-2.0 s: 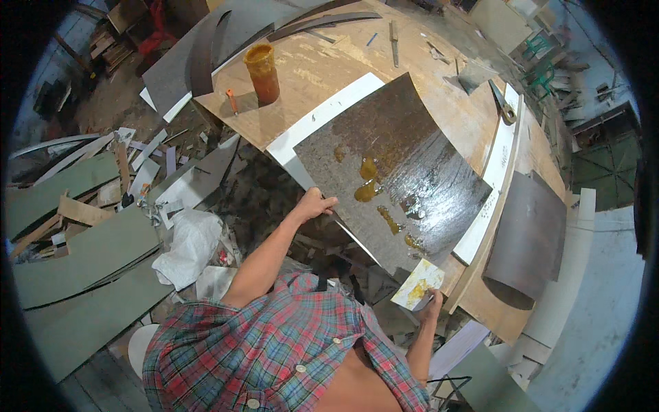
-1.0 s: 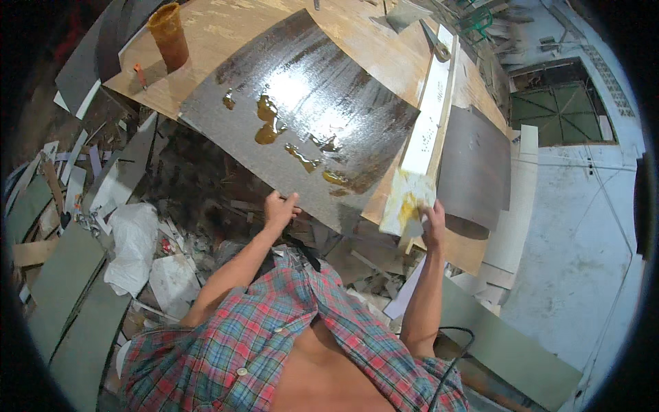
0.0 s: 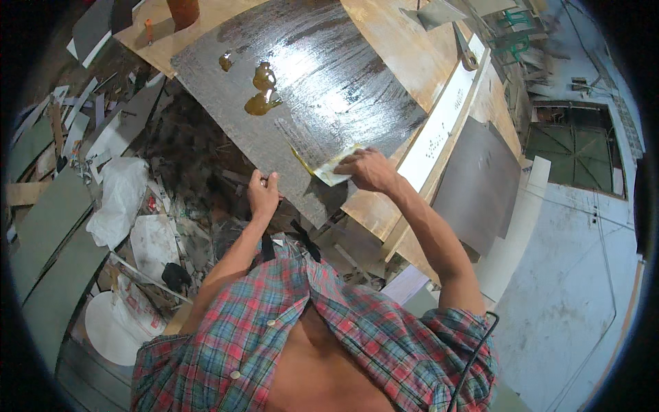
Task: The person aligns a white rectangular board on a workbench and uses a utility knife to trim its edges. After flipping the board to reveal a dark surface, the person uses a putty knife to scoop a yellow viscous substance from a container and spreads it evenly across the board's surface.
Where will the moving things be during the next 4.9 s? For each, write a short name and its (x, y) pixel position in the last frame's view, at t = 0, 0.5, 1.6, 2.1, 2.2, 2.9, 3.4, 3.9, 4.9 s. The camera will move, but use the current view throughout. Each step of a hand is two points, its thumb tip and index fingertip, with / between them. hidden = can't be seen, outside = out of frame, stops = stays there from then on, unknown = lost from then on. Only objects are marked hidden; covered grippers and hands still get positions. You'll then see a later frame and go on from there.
dark laminate sheet: (297, 98) (292, 97) (294, 96) (293, 96) (292, 96) (296, 95) (294, 88) (289, 85) (291, 78)
glue-stained flat spreader: (338, 167) (336, 156) (378, 172) (356, 149) (351, 155) (305, 240) (308, 142) (307, 162) (286, 97)
left hand: (275, 173)/(268, 182) (267, 168)/(261, 180) (269, 166)/(262, 182) (270, 166)/(264, 181) (270, 168)/(264, 182) (277, 169)/(271, 182) (279, 169)/(270, 181) (274, 168)/(268, 181) (229, 130)/(223, 142)
right hand: (354, 176)/(336, 171) (362, 150)/(348, 142) (394, 186)/(381, 170) (380, 150)/(368, 138) (371, 162)/(360, 150) (323, 257)/(316, 237) (330, 153)/(323, 139) (327, 185)/(319, 171) (297, 120)/(292, 101)

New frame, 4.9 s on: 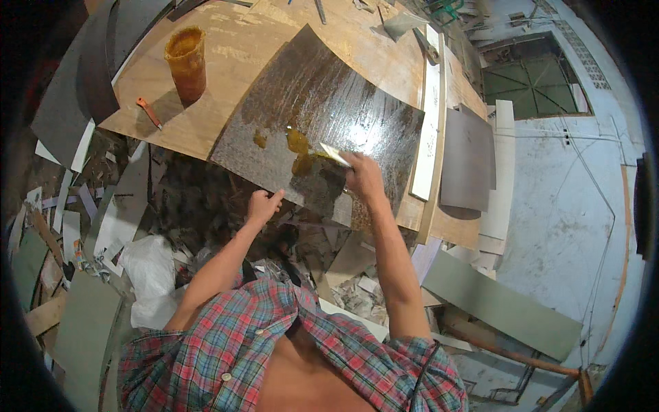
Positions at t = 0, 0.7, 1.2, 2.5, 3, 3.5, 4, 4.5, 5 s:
glue-stained flat spreader: (335, 156) (322, 243) (318, 153) (290, 119) (286, 128) (295, 211) (273, 142) (292, 132) (250, 130)
left hand: (282, 192)/(277, 203) (285, 191)/(281, 203) (275, 187)/(271, 197) (260, 184)/(257, 192) (257, 182)/(253, 192) (256, 181)/(252, 190) (228, 167)/(222, 171) stops
right hand: (351, 173)/(341, 158) (351, 255)/(340, 241) (336, 169)/(329, 153) (316, 130)/(305, 117) (310, 128)/(299, 118) (316, 221)/(307, 203) (289, 155)/(289, 137) (298, 131)/(300, 128) (261, 119)/(265, 118)

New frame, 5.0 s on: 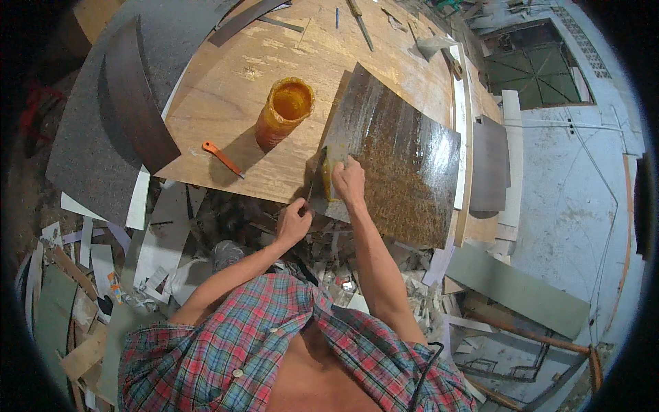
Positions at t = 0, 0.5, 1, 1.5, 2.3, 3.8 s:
dark laminate sheet: (388, 161) (387, 158) (387, 164) (389, 162) (389, 162) (436, 142)
glue-stained flat spreader: (329, 173) (363, 162) (365, 200) (341, 200) (454, 237) (439, 280)
left hand: (311, 210)/(306, 210) (310, 211)/(304, 210) (306, 207)/(302, 210) (294, 208)/(291, 206) (234, 200)/(234, 199) (442, 89)/(439, 86)
right hand: (341, 164)/(341, 160) (376, 165)/(370, 158) (376, 209)/(377, 196) (345, 209)/(345, 196) (460, 257)/(465, 237) (443, 292)/(443, 280)

